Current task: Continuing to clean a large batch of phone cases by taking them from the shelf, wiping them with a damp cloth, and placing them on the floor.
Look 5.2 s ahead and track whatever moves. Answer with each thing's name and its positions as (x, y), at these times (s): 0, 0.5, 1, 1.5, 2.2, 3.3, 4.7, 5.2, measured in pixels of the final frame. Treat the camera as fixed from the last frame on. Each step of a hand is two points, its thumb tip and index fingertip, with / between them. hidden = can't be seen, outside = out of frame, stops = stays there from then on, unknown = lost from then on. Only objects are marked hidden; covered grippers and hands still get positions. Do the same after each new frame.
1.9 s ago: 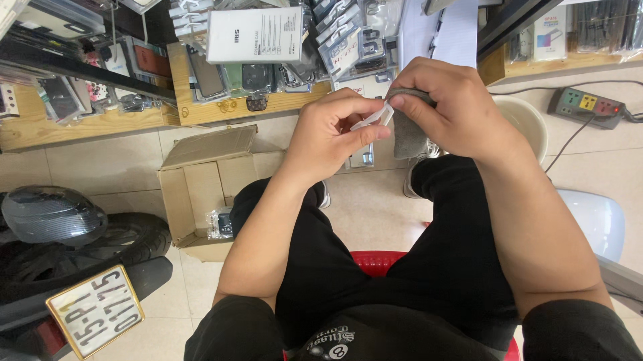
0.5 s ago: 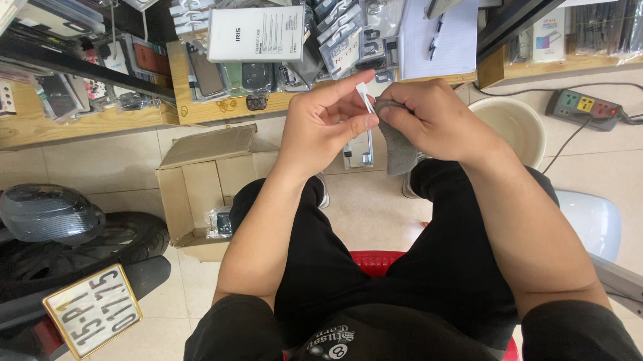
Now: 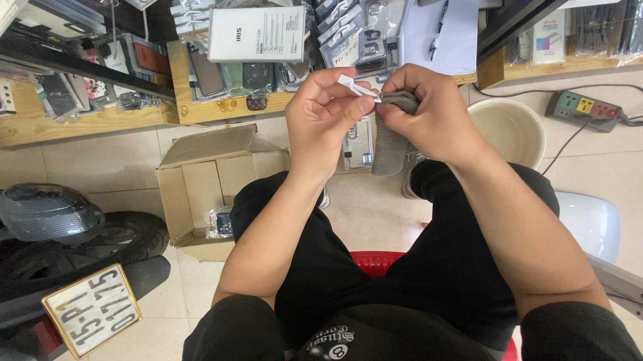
grey cleaning cloth: (390, 140) (404, 147) (385, 145) (397, 116) (397, 121) (388, 106) (389, 112) (381, 103)
white plastic hanger tab: (360, 88) (368, 96) (357, 86) (373, 94) (381, 89) (395, 106) (392, 104) (369, 81)
left hand: (371, 106)/(355, 79) (379, 119)/(373, 79) (363, 105)/(344, 80) (385, 112)/(362, 102) (389, 109)/(382, 80) (405, 127)/(387, 79) (398, 126)/(389, 80) (376, 110)/(354, 58)
right hand: (380, 110)/(388, 105) (388, 109)/(389, 128) (373, 115)/(377, 107) (402, 76)/(409, 80) (389, 90)/(396, 75) (392, 87)/(403, 71) (393, 82)/(396, 69) (402, 82)/(388, 64)

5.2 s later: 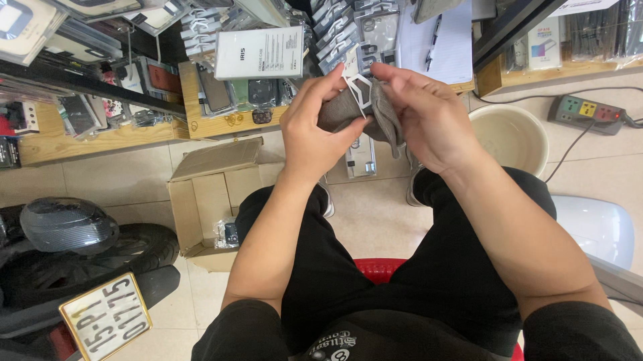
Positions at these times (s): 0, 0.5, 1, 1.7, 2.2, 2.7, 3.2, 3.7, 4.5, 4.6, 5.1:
grey cleaning cloth: (372, 112) (361, 135) (387, 106) (381, 115) (370, 118) (374, 118) (372, 118) (387, 108) (379, 128) (377, 124) (380, 142)
white plastic hanger tab: (359, 92) (336, 86) (368, 102) (360, 100) (354, 98) (356, 96) (358, 95) (350, 124) (361, 118) (370, 120) (366, 109)
left hand: (367, 119)/(343, 72) (354, 112)/(317, 64) (372, 127)/(357, 82) (374, 142)/(367, 92) (358, 117)/(351, 80) (372, 125)/(363, 91) (367, 128)/(355, 90) (366, 174)/(342, 90) (383, 153)/(349, 93) (386, 152)/(354, 93) (379, 135)/(349, 81)
right hand: (389, 92)/(376, 76) (360, 149)/(359, 136) (417, 54)/(372, 80) (366, 102)/(374, 88) (362, 114)/(370, 94) (367, 107)/(374, 88) (365, 110)/(376, 85) (404, 104)/(402, 87) (389, 138)/(382, 125) (391, 129)/(383, 117) (386, 128)/(378, 111)

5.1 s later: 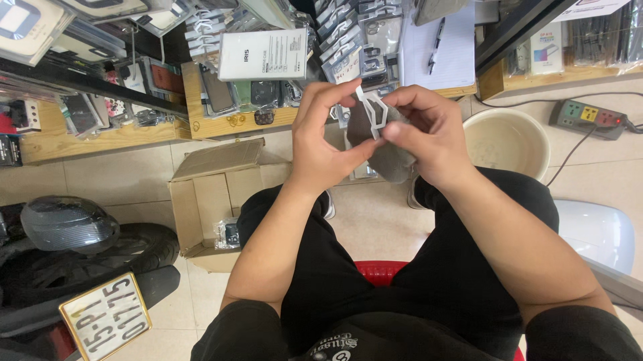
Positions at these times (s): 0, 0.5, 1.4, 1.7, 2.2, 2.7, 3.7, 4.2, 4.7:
grey cleaning cloth: (384, 145) (377, 102) (384, 124) (399, 153) (403, 139) (390, 99) (337, 36) (340, 31) (340, 31)
white plastic hanger tab: (371, 112) (355, 97) (352, 105) (365, 112) (372, 110) (294, 75) (249, 67) (298, 78) (331, 58)
left hand: (383, 138)/(355, 84) (370, 120)/(349, 87) (361, 120)/(356, 98) (375, 138)/(370, 112) (383, 136)/(371, 109) (303, 82)/(292, 69) (248, 69)/(248, 66) (294, 71)/(294, 72) (314, 47)/(332, 48)
right hand: (390, 131)/(383, 114) (366, 120)/(367, 109) (392, 111)/(390, 111) (383, 117)/(384, 119) (384, 115)/(386, 115) (398, 79)/(405, 89) (355, 16)/outside (312, 91)/(289, 57) (334, 89)/(338, 25)

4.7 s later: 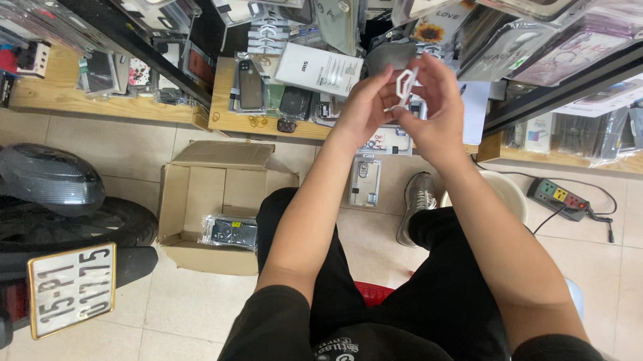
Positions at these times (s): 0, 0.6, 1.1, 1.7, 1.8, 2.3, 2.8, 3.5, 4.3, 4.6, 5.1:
white plastic hanger tab: (405, 86) (421, 117) (427, 123) (437, 117) (440, 116) (428, 111) (422, 121) (418, 122) (444, 115) (444, 106) (443, 118)
IRIS phone case box marked A58: (320, 69) (319, 68) (394, 147) (417, 145) (421, 143) (420, 134) (401, 161) (396, 167) (408, 180) (410, 176) (405, 184)
left hand: (389, 74)/(398, 80) (273, 64)/(274, 62) (385, 103)/(383, 104) (432, 138)/(429, 127) (431, 139)/(428, 125) (412, 129)/(410, 121) (408, 130)/(407, 126) (406, 131)/(403, 122) (407, 147)/(440, 148) (409, 142)/(443, 128) (406, 135)/(452, 145)
right hand: (396, 113)/(423, 62) (415, 144)/(432, 101) (413, 152)/(452, 109) (429, 144)/(477, 89) (429, 141)/(482, 89) (419, 140)/(464, 94) (436, 137)/(444, 128) (429, 153)/(437, 137) (448, 141)/(449, 139) (443, 135)/(445, 135) (440, 140)/(447, 145)

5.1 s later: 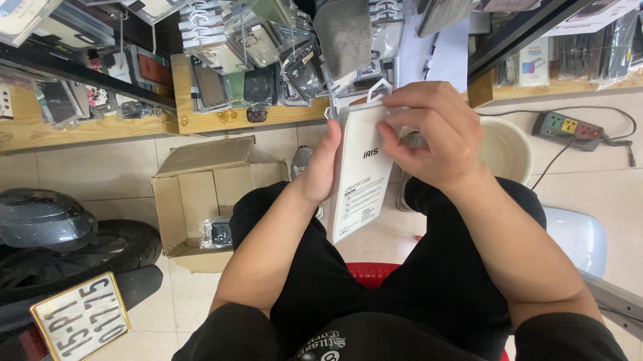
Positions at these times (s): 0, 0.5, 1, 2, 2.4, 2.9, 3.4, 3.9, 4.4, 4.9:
white plastic hanger tab: (379, 90) (383, 90) (279, 37) (322, 2) (320, 34) (317, 64) (315, 114) (313, 110) stops
IRIS phone case box marked A58: (363, 168) (370, 172) (304, 126) (338, 93) (350, 103) (350, 91) (347, 116) (341, 106) stops
left hand: (340, 120)/(398, 119) (343, 121)/(395, 121) (244, 85)/(325, 56) (301, 82)/(291, 51) (307, 79)/(313, 77) (355, 112)/(334, 93) (479, 330)/(467, 315) (448, 283)/(448, 275) (438, 298)/(441, 281) (389, 248)/(395, 256)
right hand: (381, 117)/(388, 123) (394, 105)/(402, 126) (349, 157)/(353, 131) (395, 111)/(385, 83) (397, 103)/(380, 90) (362, 132)/(374, 60) (371, 146)/(355, 106) (361, 135)/(346, 107) (352, 138)/(349, 122) (334, 176)/(354, 152)

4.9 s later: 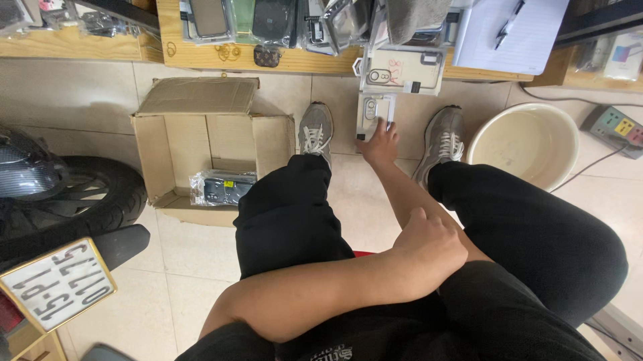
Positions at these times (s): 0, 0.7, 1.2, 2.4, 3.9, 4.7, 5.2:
grey cleaning cloth: (414, 15) (414, 15) (414, 15) (414, 15) (577, 74) (455, 95) (470, 104)
clear packaged phone case: (376, 117) (378, 123) (343, 96) (317, 33) (420, 81) (377, 76) (392, 74)
left hand: (421, 259)/(428, 271) (448, 266)/(449, 268) (483, 267)/(481, 224) (324, 29)/outside (445, 73)/(449, 52) (392, 54)/(426, 40) (437, 58)/(411, 27)
right hand: (355, 144)/(384, 119) (364, 160)/(389, 139) (361, 153)/(362, 113) (447, 17)/(422, 38) (513, 125)/(547, 90) (424, 199)/(419, 155) (518, 122)/(499, 98)

